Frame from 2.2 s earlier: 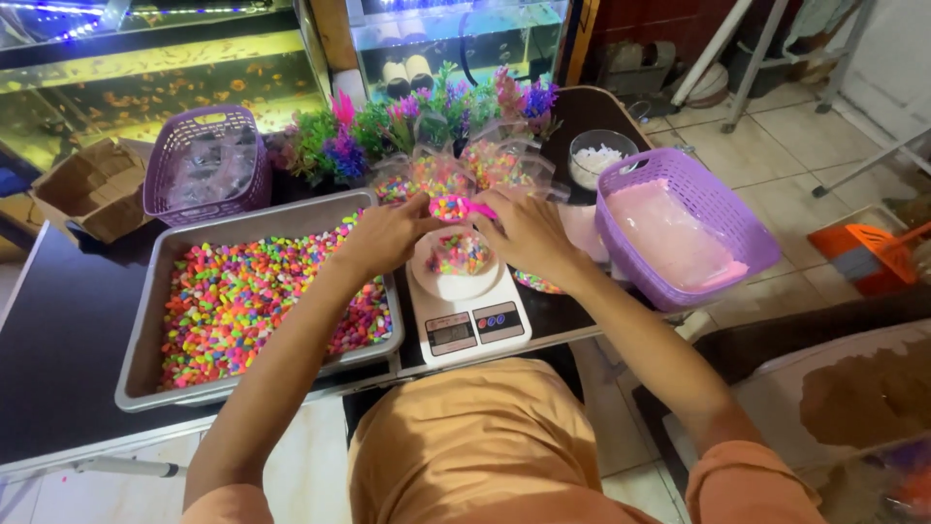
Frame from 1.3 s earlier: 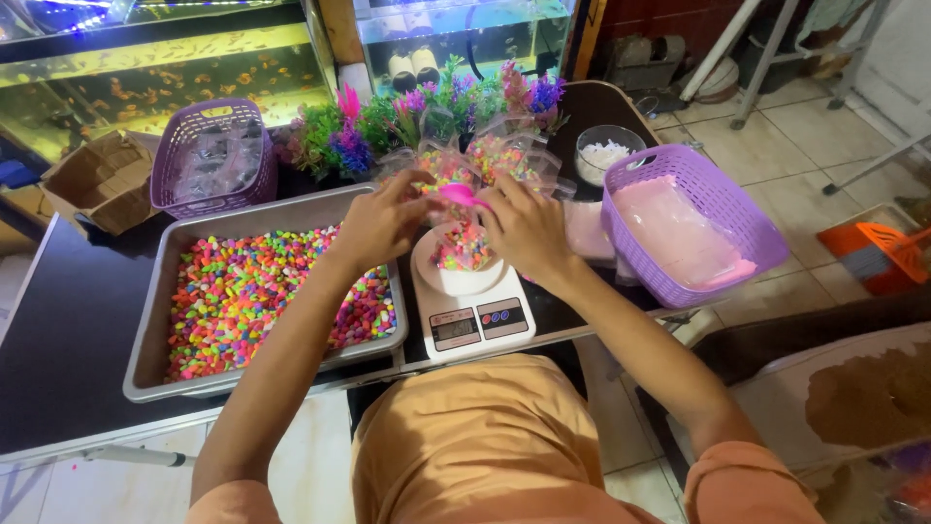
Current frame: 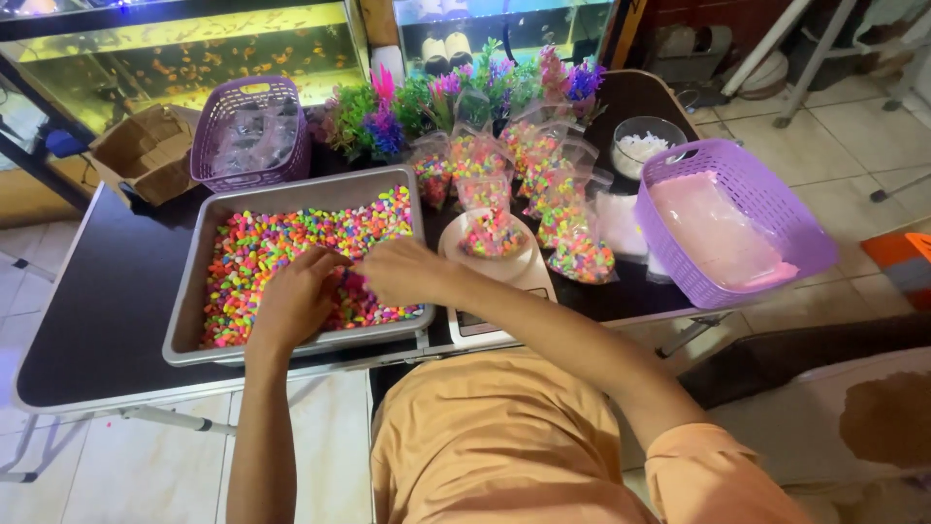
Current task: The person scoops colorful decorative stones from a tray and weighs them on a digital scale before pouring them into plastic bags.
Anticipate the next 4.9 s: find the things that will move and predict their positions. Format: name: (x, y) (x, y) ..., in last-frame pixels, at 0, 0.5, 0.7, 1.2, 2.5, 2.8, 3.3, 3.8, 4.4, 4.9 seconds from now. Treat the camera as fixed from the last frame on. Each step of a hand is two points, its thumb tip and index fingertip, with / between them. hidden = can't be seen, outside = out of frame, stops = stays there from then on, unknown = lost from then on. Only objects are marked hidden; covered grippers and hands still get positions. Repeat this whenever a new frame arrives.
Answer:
pink plastic scoop: (358, 274) (355, 260) (359, 250) (367, 283) (498, 185) (496, 177) (507, 196) (478, 215) (351, 243) (347, 274)
left hand: (338, 281)/(350, 267) (308, 268)/(322, 239) (312, 268)/(324, 241) (331, 277)/(336, 255) (336, 281)/(339, 258) (341, 281)/(339, 259) (338, 281)/(336, 256) (336, 283)/(335, 256) (324, 278)/(328, 254) (310, 273)/(315, 254)
right hand: (370, 286)/(379, 281) (369, 266)/(369, 253) (379, 256)/(376, 241) (383, 287)/(382, 272) (514, 192)/(515, 178) (512, 183)/(512, 172) (523, 208)/(537, 182) (505, 201)/(495, 194) (367, 237)/(363, 226) (363, 281)/(350, 266)

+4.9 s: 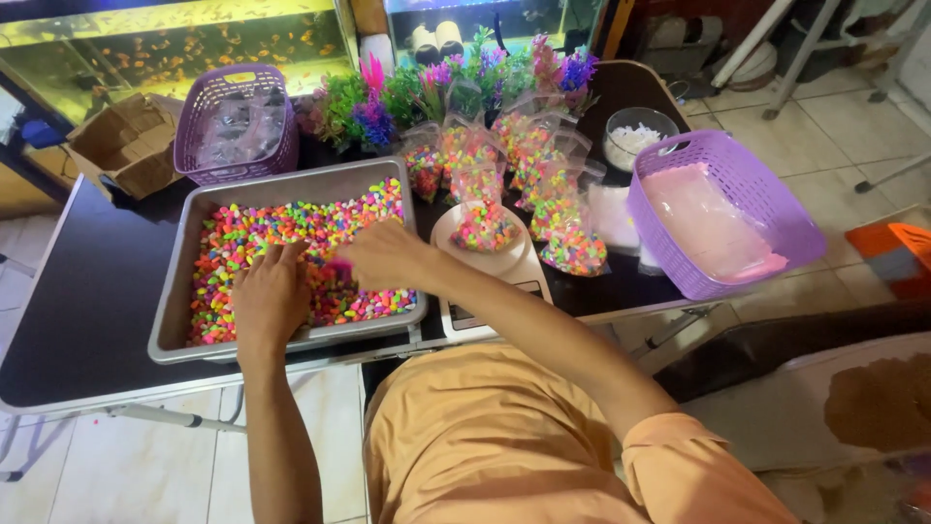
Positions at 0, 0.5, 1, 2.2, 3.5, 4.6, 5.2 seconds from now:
pink plastic scoop: (339, 268) (339, 269) (341, 237) (339, 240) (497, 178) (483, 153) (442, 179)
left hand: (302, 267)/(306, 248) (309, 278)/(312, 243) (278, 266)/(320, 224) (282, 267)/(309, 234) (302, 273)/(315, 238) stops
right hand: (355, 274)/(342, 259) (350, 269)/(350, 269) (352, 246)/(349, 252) (356, 242)/(348, 244) (512, 192)/(508, 174) (503, 162)/(492, 147) (462, 190)/(449, 166)

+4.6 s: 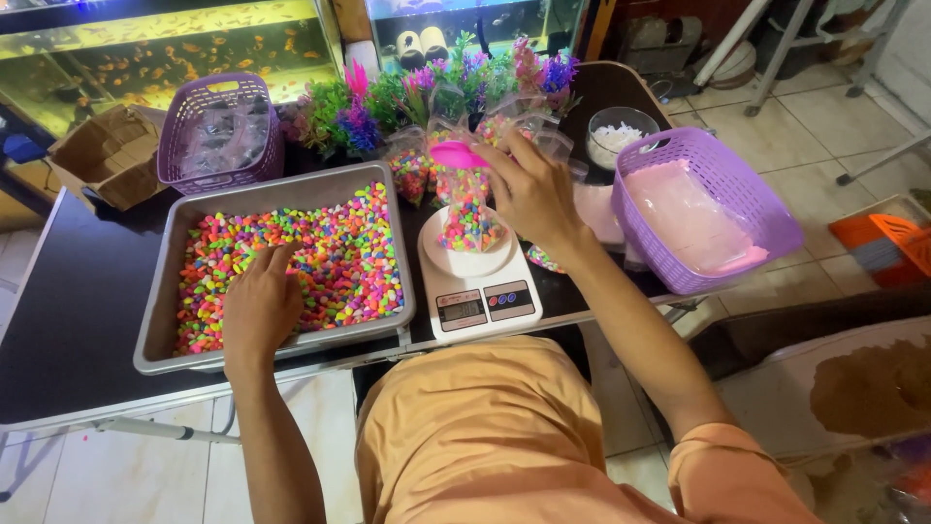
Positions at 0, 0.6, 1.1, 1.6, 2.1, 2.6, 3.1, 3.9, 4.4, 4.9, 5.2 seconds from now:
pink plastic scoop: (460, 154) (420, 181) (323, 218) (318, 239) (313, 261) (317, 242) (315, 239) (346, 227) (486, 155) (485, 180) (474, 188)
left hand: (288, 279)/(302, 246) (290, 280)/(300, 247) (277, 282)/(285, 252) (280, 279)/(286, 254) (284, 285)/(288, 251) (274, 292)/(293, 230) (278, 279)/(307, 231) (287, 281)/(276, 228) (285, 283)/(288, 235) stops
right hand: (480, 163)/(468, 149) (441, 192)/(427, 168) (351, 220)/(338, 204) (336, 257)/(331, 252) (327, 249)/(327, 257) (321, 238)/(321, 248) (323, 234)/(325, 249) (360, 243)/(352, 223) (495, 172)/(487, 152) (492, 192)/(488, 177) (486, 195)/(481, 185)

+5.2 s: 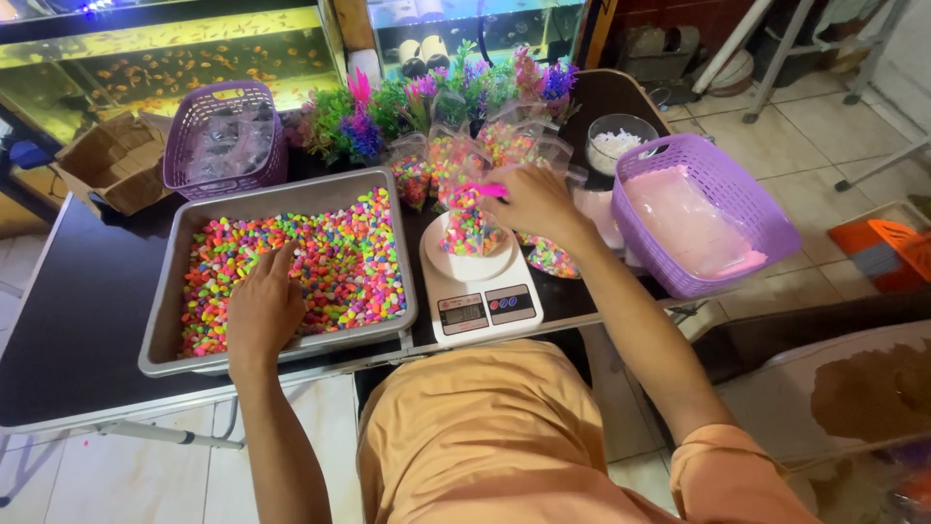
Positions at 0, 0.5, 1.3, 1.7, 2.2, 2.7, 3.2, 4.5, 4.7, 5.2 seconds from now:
pink plastic scoop: (474, 194) (475, 191) (425, 218) (413, 234) (489, 179) (494, 191) (483, 208) (506, 183) (533, 191) (524, 194)
left hand: (290, 285)/(297, 243) (290, 284)/(299, 245) (291, 283)/(300, 248) (295, 284)/(302, 248) (326, 252)/(313, 225) (488, 267)/(437, 206) (487, 265)/(453, 207) (491, 259)/(437, 203) (473, 243)/(426, 201) (428, 233)/(423, 208)
right hand: (486, 201)/(482, 191) (491, 196)/(487, 188) (437, 232)/(429, 207) (426, 245)/(416, 226) (488, 196)/(488, 176) (490, 201)/(489, 186) (480, 206)/(479, 205) (507, 194)/(510, 176) (544, 195)/(543, 182) (531, 196)/(529, 184)

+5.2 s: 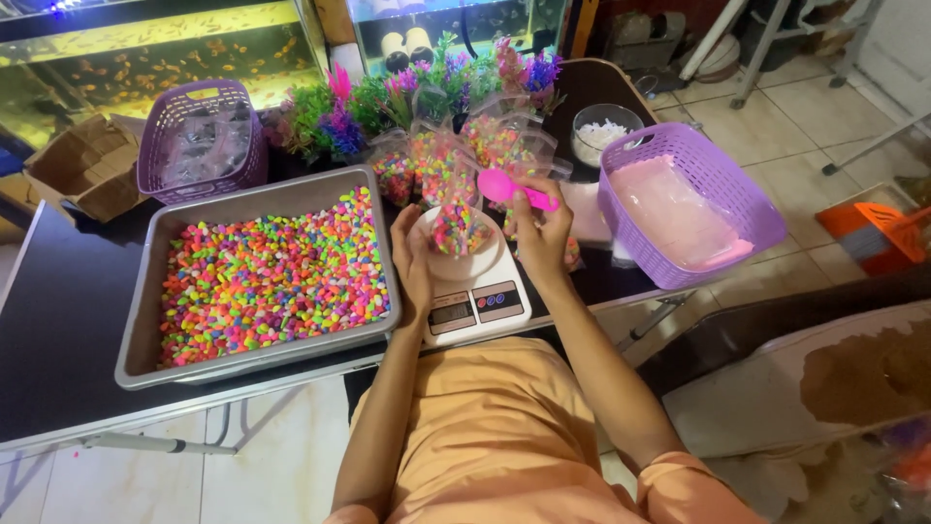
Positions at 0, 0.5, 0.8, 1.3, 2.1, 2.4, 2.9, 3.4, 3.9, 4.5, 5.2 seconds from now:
pink plastic scoop: (511, 189) (470, 201) (476, 198) (466, 208) (490, 195) (496, 191) (498, 191) (481, 198) (488, 196) (477, 211) (504, 185)
left hand: (415, 231)/(409, 206) (426, 229)/(435, 209) (447, 237)/(440, 210) (452, 243)/(438, 207) (450, 243)/(434, 204) (426, 237)/(416, 206) (427, 238)/(424, 213) (430, 237)/(426, 213) (431, 237)/(428, 214) (443, 243)/(440, 214) (433, 238)/(427, 210)
right hand: (518, 191)/(516, 178) (470, 203)/(466, 194) (473, 204)/(470, 195) (459, 212)/(455, 205) (495, 192)/(488, 185) (503, 184)/(498, 177) (501, 187)/(494, 181) (475, 202)/(462, 196) (495, 191)/(489, 182) (465, 208)/(458, 202) (519, 176)/(512, 172)

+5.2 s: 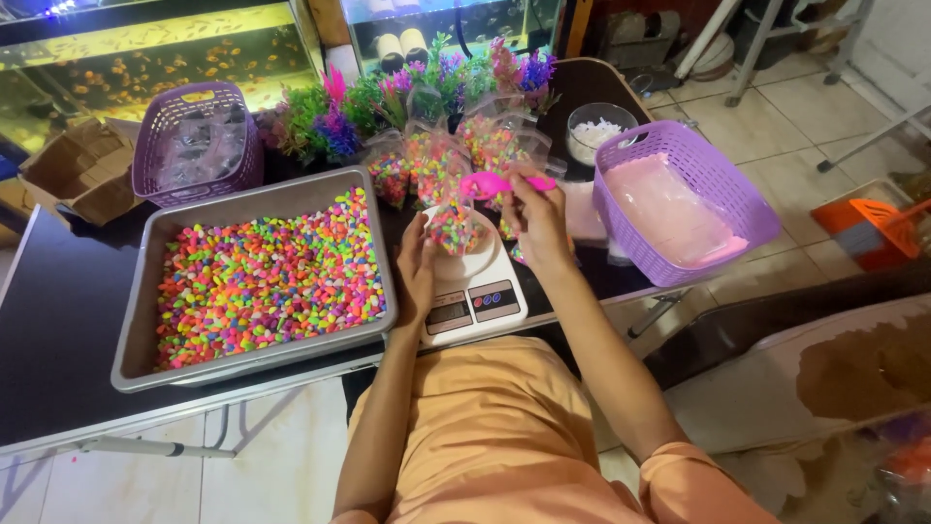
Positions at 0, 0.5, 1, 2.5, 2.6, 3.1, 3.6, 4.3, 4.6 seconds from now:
pink plastic scoop: (499, 185) (499, 184) (500, 181) (345, 300) stops
clear plastic bag of colorful stones: (454, 226) (454, 226) (454, 226) (454, 226) (454, 226) (454, 226) (454, 223) (498, 291) (485, 298)
left hand: (429, 239)/(422, 211) (426, 240)/(422, 212) (427, 239)/(426, 213) (456, 270)/(438, 239) (457, 269)/(439, 239) (419, 236)/(411, 209) (461, 249)/(424, 209) (507, 336)/(475, 261) (478, 323)/(457, 270)
right hand: (513, 176)/(507, 172) (513, 176)/(507, 173) (513, 174)/(508, 173) (348, 317)/(344, 257) (411, 287)/(420, 242) (452, 282)/(493, 195) (442, 251)/(457, 165) (496, 304)/(524, 242) (489, 343)/(510, 247)

